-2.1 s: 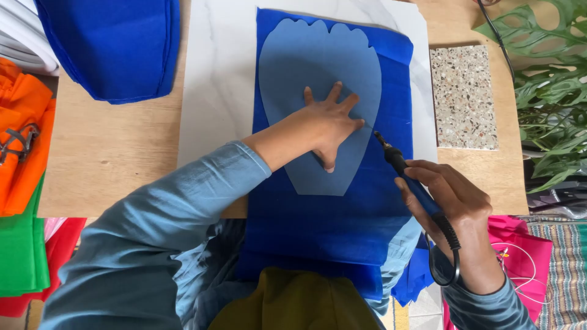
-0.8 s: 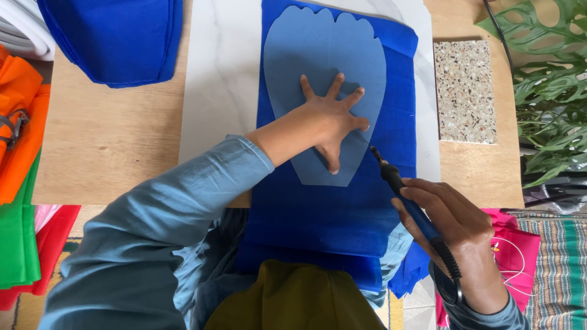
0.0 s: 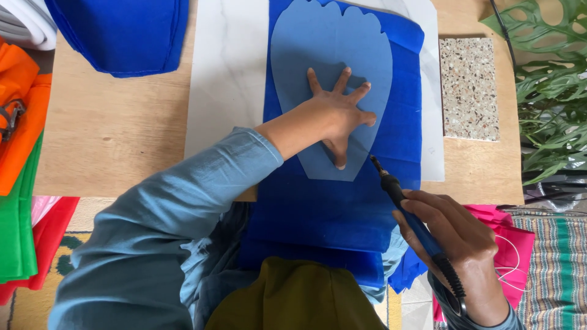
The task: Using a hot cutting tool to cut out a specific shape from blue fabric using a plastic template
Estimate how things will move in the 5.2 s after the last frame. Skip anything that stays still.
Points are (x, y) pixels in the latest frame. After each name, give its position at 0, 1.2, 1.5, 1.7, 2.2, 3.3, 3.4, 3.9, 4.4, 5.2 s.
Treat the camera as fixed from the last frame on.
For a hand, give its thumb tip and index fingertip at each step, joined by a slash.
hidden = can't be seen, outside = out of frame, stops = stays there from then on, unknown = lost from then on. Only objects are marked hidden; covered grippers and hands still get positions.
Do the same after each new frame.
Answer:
blue and black soldering iron: (413, 220) (402, 245) (400, 248) (399, 252) (423, 264) (430, 146) (432, 147) (419, 125) (425, 118) (394, 5)
left hand: (340, 172)/(370, 126) (340, 173)/(369, 126) (339, 174)/(367, 128) (338, 174)/(369, 127) (339, 176)/(370, 125) (336, 170)/(370, 125) (336, 170)/(370, 125) (342, 149)/(371, 121) (345, 148)/(374, 112) (352, 153)/(369, 105)
right hand: (394, 216)/(404, 206) (382, 238)/(393, 230) (381, 241)/(393, 235) (381, 244)/(392, 238) (406, 271)/(415, 250) (409, 161)/(409, 160) (412, 161)/(412, 159) (403, 141)/(404, 139) (409, 134)/(408, 126) (389, 24)/(387, 23)

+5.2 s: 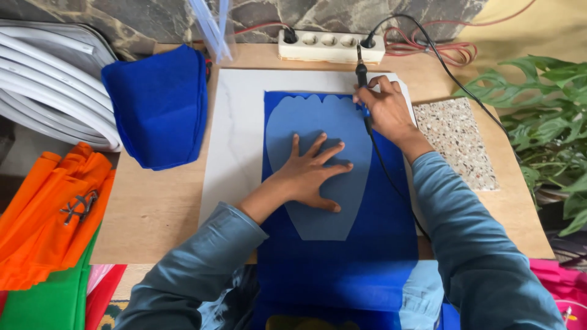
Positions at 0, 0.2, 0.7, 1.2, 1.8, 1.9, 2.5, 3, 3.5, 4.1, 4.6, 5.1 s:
blue and black soldering iron: (363, 90) (359, 88) (357, 83) (357, 78) (394, 99) (417, 139) (430, 166) (412, 138) (409, 135) (408, 145) (402, 161) (399, 177)
long blue fabric sheet: (330, 248) (332, 248) (334, 248) (333, 243) (330, 232) stops
left hand: (338, 212)/(350, 169) (339, 212)/(349, 169) (338, 212)/(350, 168) (339, 205)/(350, 163) (337, 195)/(350, 156) (337, 196)/(349, 156) (337, 195)/(351, 155) (336, 196)/(354, 155) (335, 195)/(353, 155) (335, 195)/(353, 155) (335, 195)/(354, 157) (335, 197)/(351, 163)
right hand: (363, 103)/(360, 103) (363, 102)/(359, 103) (358, 97)/(356, 101) (358, 91)/(356, 93) (379, 111)/(377, 93) (404, 149)/(404, 119) (415, 156)/(417, 152) (397, 130)/(402, 127) (396, 128)/(400, 124) (390, 138)/(397, 135) (382, 155)/(390, 151) (378, 169)/(385, 165)

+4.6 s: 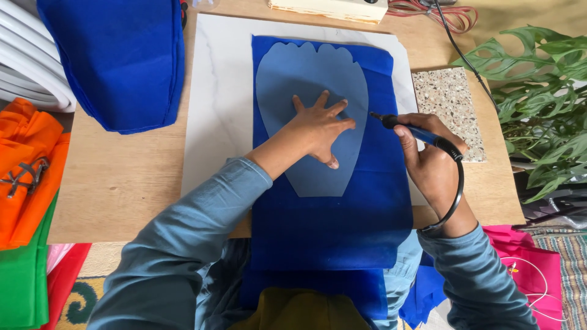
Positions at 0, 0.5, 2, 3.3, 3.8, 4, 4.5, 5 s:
blue and black soldering iron: (415, 131) (412, 148) (396, 187) (382, 224) (377, 230) (377, 233) (371, 245) (370, 256)
left hand: (333, 167)/(354, 127) (333, 169)/(351, 133) (329, 178)/(350, 132) (331, 169)/(354, 134) (333, 181)/(350, 131) stops
right hand: (394, 124)/(401, 120) (390, 140)/(397, 135) (375, 179)/(386, 175) (366, 211)/(370, 207) (360, 219)/(368, 212) (360, 221)/(368, 215) (355, 233)/(362, 226) (353, 246)/(360, 235)

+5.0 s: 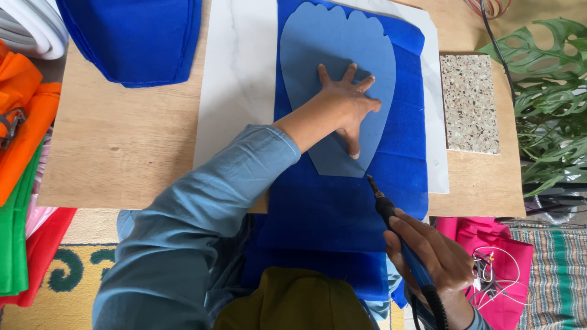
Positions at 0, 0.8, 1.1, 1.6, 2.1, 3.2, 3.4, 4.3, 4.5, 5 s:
blue and black soldering iron: (404, 243) (404, 251) (424, 250) (457, 160) (435, 162) (433, 118) (421, 127) (435, 93) (438, 80) (423, 48)
left hand: (356, 163)/(375, 112) (355, 163)/(377, 111) (355, 161)/(378, 111) (353, 156)/(378, 112) (352, 158)/(379, 111) (356, 134)/(383, 99) (355, 135)/(380, 96) (354, 137)/(382, 84) (357, 138)/(384, 85) (359, 139)/(382, 87)
right hand: (385, 232)/(393, 220) (386, 240)/(393, 229) (405, 236)/(410, 226) (419, 202)/(416, 177) (408, 186)/(412, 181) (415, 139)/(420, 134) (406, 154)/(411, 149) (422, 111)/(423, 109) (421, 99)/(426, 98) (411, 69)/(411, 64)

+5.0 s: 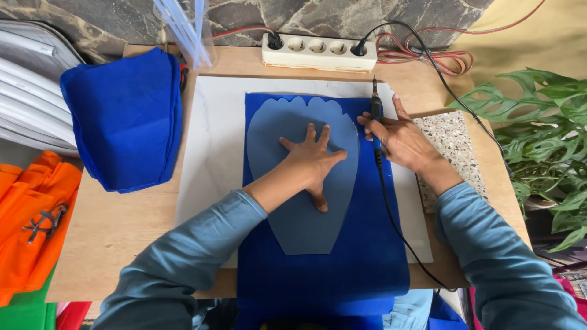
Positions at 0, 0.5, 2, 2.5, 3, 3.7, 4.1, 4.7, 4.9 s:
blue and black soldering iron: (377, 122) (414, 96) hidden hidden hidden (419, 78) (410, 81) stops
left hand: (320, 214)/(341, 161) (324, 184)/(343, 146) (324, 185)/(337, 136) (325, 185)/(334, 136) (324, 185)/(334, 136) (325, 191)/(344, 132) stops
right hand: (371, 140)/(368, 137) (405, 111)/(397, 87) unknown

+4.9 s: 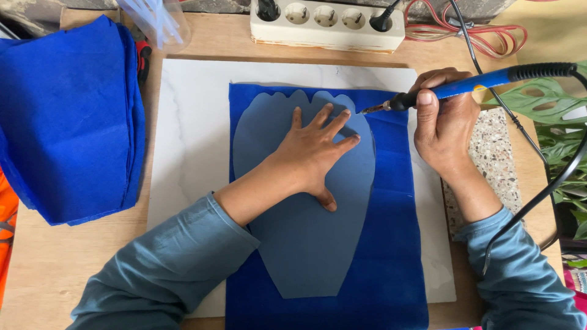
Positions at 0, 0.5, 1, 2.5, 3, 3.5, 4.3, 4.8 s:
blue and black soldering iron: (460, 87) (459, 87) (459, 87) (452, 107) (450, 118) (449, 121) (459, 118) (441, 116)
right hand: (427, 89)/(428, 87) (426, 89)/(427, 88) (427, 88)/(427, 86) (421, 106)/(423, 101) (415, 117)/(419, 108) (413, 121)/(418, 111) (420, 116)/(425, 106) (407, 116)/(410, 107)

